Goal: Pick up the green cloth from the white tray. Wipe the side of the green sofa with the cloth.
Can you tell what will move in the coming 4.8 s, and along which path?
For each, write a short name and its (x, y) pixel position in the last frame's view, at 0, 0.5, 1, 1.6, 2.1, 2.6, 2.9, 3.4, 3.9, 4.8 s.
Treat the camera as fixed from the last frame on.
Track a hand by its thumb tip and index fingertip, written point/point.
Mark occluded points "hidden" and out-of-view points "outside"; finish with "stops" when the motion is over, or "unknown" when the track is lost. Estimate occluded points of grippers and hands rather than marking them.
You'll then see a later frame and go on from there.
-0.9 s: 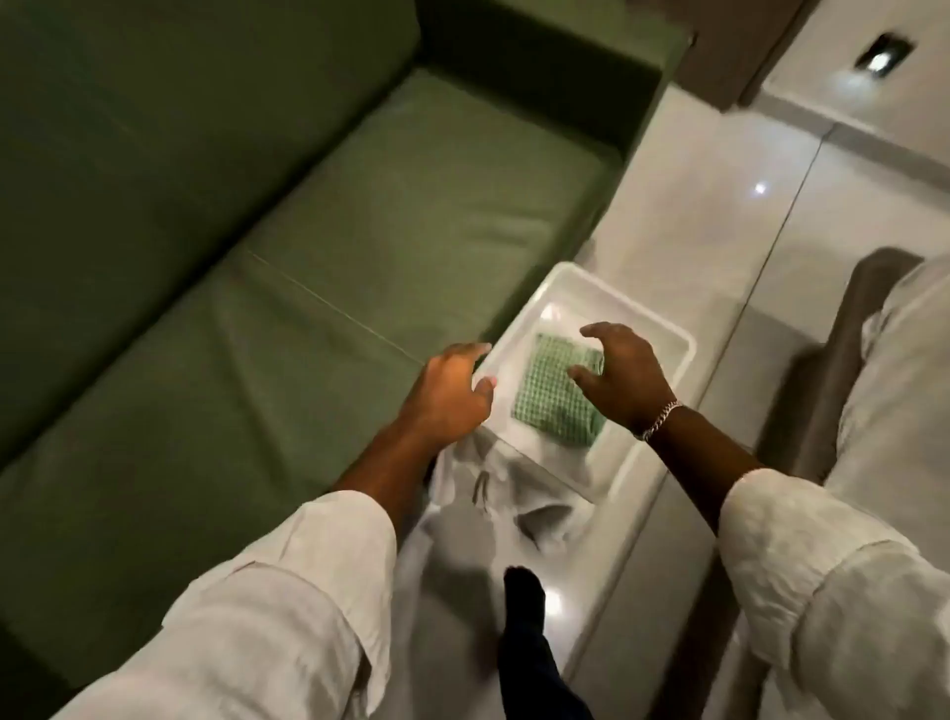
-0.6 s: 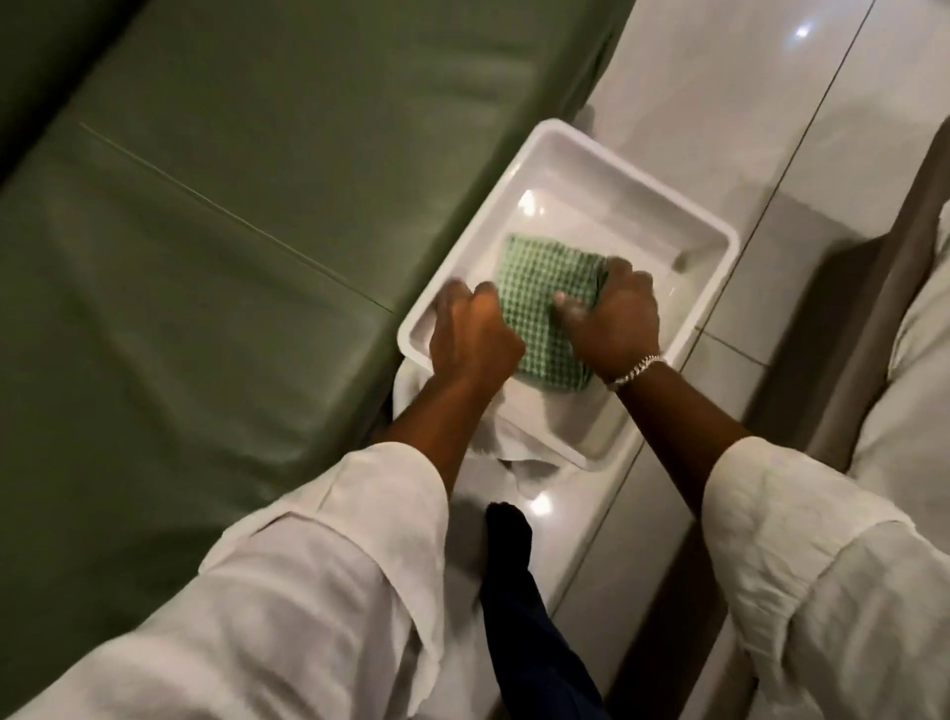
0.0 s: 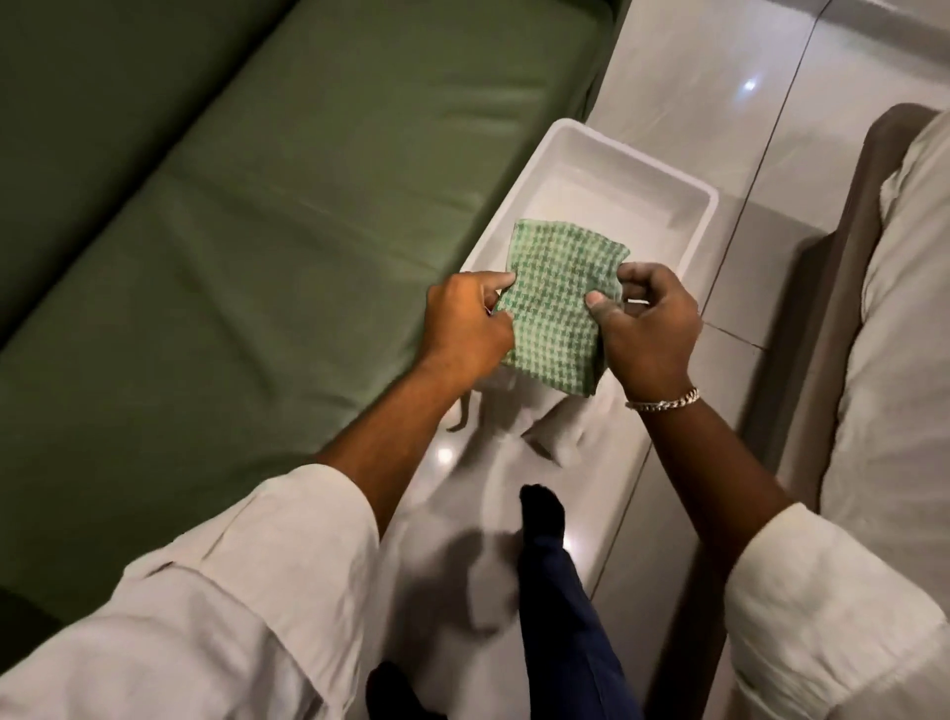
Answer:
green checkered cloth: (558, 304) (420, 573) (345, 594) (336, 588) (352, 566) (349, 574) (367, 538) (369, 539) (376, 525) (395, 484)
left hand: (502, 312)/(508, 272) (378, 585)/(390, 549) (317, 628)/(332, 593) (329, 575)/(321, 519) (333, 573)/(320, 514) (341, 565)/(328, 506) (353, 552)/(341, 489) (364, 537)/(357, 472) (378, 516)/(376, 453) (401, 488)/(399, 426)
right hand: (592, 295)/(613, 273) (445, 566)/(461, 555) (348, 588)/(354, 578) (339, 556)/(365, 533) (353, 540)/(375, 518) (352, 544)/(371, 526) (370, 514)/(389, 494) (375, 514)/(391, 494) (373, 499)/(391, 477) (387, 459)/(408, 435)

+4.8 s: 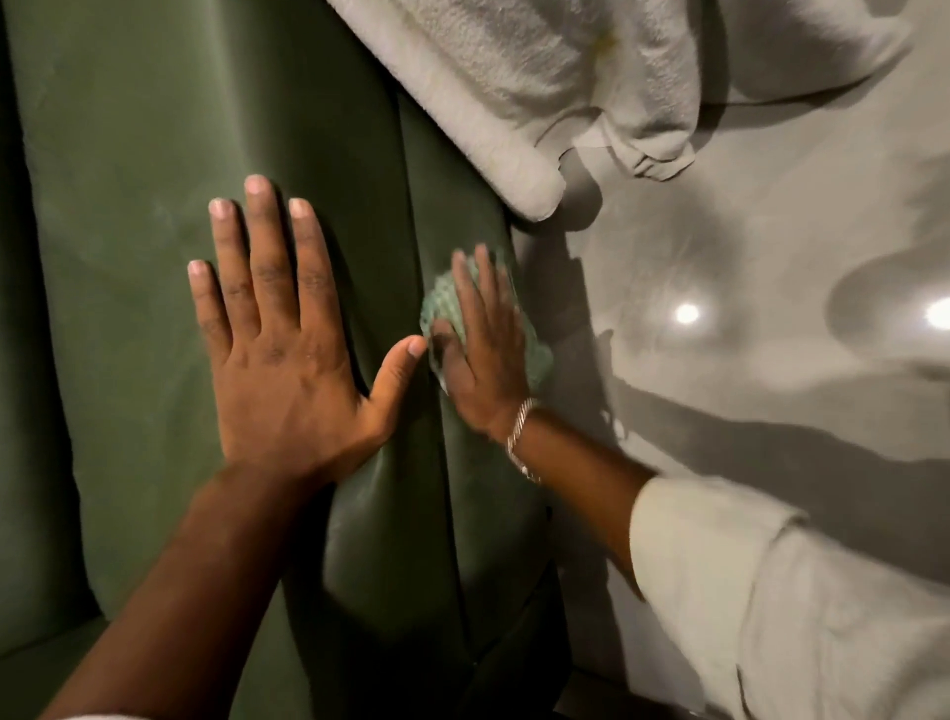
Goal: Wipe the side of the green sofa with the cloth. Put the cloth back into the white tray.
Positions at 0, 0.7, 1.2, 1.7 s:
green checkered cloth: (481, 338) (491, 292) (431, 374) hidden
left hand: (422, 323)/(290, 198) (427, 314)/(313, 193) (237, 312)/(262, 247) unknown
right hand: (440, 310)/(458, 255) (467, 251)/(486, 213) (432, 332)/(381, 357) unknown

